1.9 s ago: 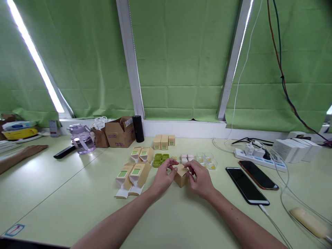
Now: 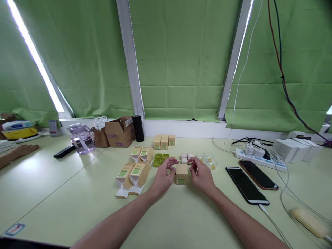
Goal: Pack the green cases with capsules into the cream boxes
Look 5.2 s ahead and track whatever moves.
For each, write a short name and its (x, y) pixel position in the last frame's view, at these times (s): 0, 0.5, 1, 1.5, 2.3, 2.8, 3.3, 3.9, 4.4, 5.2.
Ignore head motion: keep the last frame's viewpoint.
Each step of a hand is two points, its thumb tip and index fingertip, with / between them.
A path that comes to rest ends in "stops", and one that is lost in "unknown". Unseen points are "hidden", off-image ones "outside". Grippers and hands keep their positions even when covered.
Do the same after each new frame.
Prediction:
cream box with green label: (182, 174) (184, 174) (182, 169) (175, 144) (172, 141) stops
left hand: (175, 169)/(177, 162) (183, 177)/(188, 167) (181, 169)/(184, 159) (175, 145)/(178, 138) (178, 155)/(179, 148) (178, 153)/(177, 146) (179, 153)/(177, 145) (173, 149)/(174, 146) (160, 164)/(162, 166) (160, 168)/(163, 172)
right hand: (192, 169)/(189, 163) (192, 174)/(188, 171) (191, 174)/(187, 170) stops

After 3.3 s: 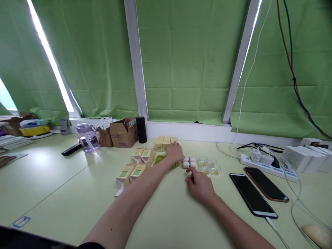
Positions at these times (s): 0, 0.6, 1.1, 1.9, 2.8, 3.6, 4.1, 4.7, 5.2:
green plastic case: (166, 166) (166, 166) (166, 166) (167, 166) (182, 172) (183, 168) stops
left hand: (181, 155)/(179, 147) (175, 151)/(175, 148) (161, 166)/(162, 169) (161, 170)/(164, 174) (175, 175)/(177, 179) (175, 173)/(179, 165) (177, 172)/(180, 164) (178, 170)/(178, 168) (178, 170)/(178, 173)
right hand: (190, 179)/(187, 174) (190, 179)/(187, 173) (190, 180)/(186, 174) (190, 180)/(186, 175) (187, 178)/(185, 162) (187, 175)/(186, 163) (187, 174)/(186, 163) (186, 173)/(183, 166) (186, 175)/(184, 163)

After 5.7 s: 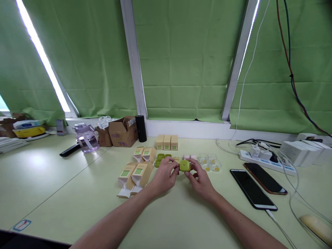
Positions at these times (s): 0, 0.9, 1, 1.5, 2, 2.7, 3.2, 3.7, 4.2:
green plastic case: (185, 166) (185, 170) (185, 170) (174, 160) (173, 158) (173, 158) (175, 160) (179, 163) (179, 164)
small gold key: hidden hidden hidden hidden hidden hidden (183, 168) (189, 165) (191, 164)
left hand: (177, 168)/(179, 174) (181, 173)/(187, 164) (180, 173)/(189, 165) (174, 166)/(173, 155) (173, 165)/(171, 154) (173, 164)/(171, 154) (174, 166)/(173, 156) (177, 171)/(178, 159) (178, 171)/(179, 160)
right hand: (186, 171)/(185, 160) (187, 171)/(183, 162) (187, 171)/(182, 163) (187, 172)/(183, 169) (184, 176)/(178, 169) (187, 173)/(180, 174) (189, 169)/(182, 166) (192, 162)/(190, 167) (194, 161)/(192, 166)

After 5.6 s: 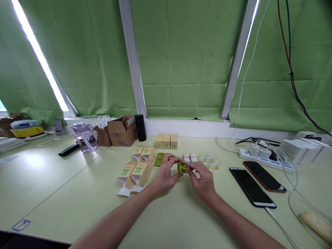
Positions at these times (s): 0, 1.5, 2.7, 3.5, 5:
left hand: (181, 173)/(183, 162) (182, 176)/(186, 165) (179, 171)/(183, 162) (179, 164)/(179, 162) (182, 168)/(180, 170)

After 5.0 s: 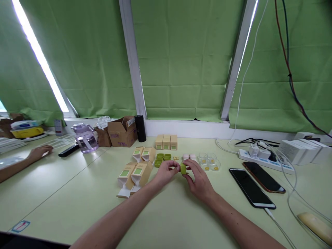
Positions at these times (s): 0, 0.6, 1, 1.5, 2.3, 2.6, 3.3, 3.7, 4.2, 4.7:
left hand: (182, 169)/(180, 171) (182, 168)/(180, 170) (183, 168)/(179, 170) (183, 167)/(179, 169) (180, 164)/(178, 167) (178, 164)/(177, 160) (181, 172)/(184, 161) stops

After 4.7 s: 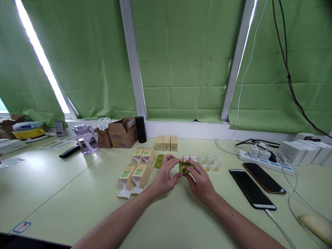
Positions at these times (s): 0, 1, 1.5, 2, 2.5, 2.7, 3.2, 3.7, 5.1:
green plastic case: (184, 167) (184, 167) (187, 164) (187, 166) (185, 171) (183, 168) (179, 161) (176, 160) (173, 159)
small gold key: hidden hidden (183, 168) hidden hidden hidden (174, 162) hidden hidden
left hand: (181, 173)/(183, 162) (182, 172)/(184, 161) (177, 170)/(181, 159) (178, 173)/(187, 163) (178, 172)/(187, 165) (179, 172)/(185, 163) (179, 168)/(178, 157) (179, 168)/(175, 155) (178, 166)/(172, 155)
right hand: (187, 173)/(182, 169) (188, 173)/(182, 168) (188, 169)/(187, 164) (190, 165)/(188, 164) (190, 166)/(184, 167) (194, 163)/(188, 164) (197, 163)/(194, 160) (197, 165)/(192, 160) (191, 156)/(192, 154)

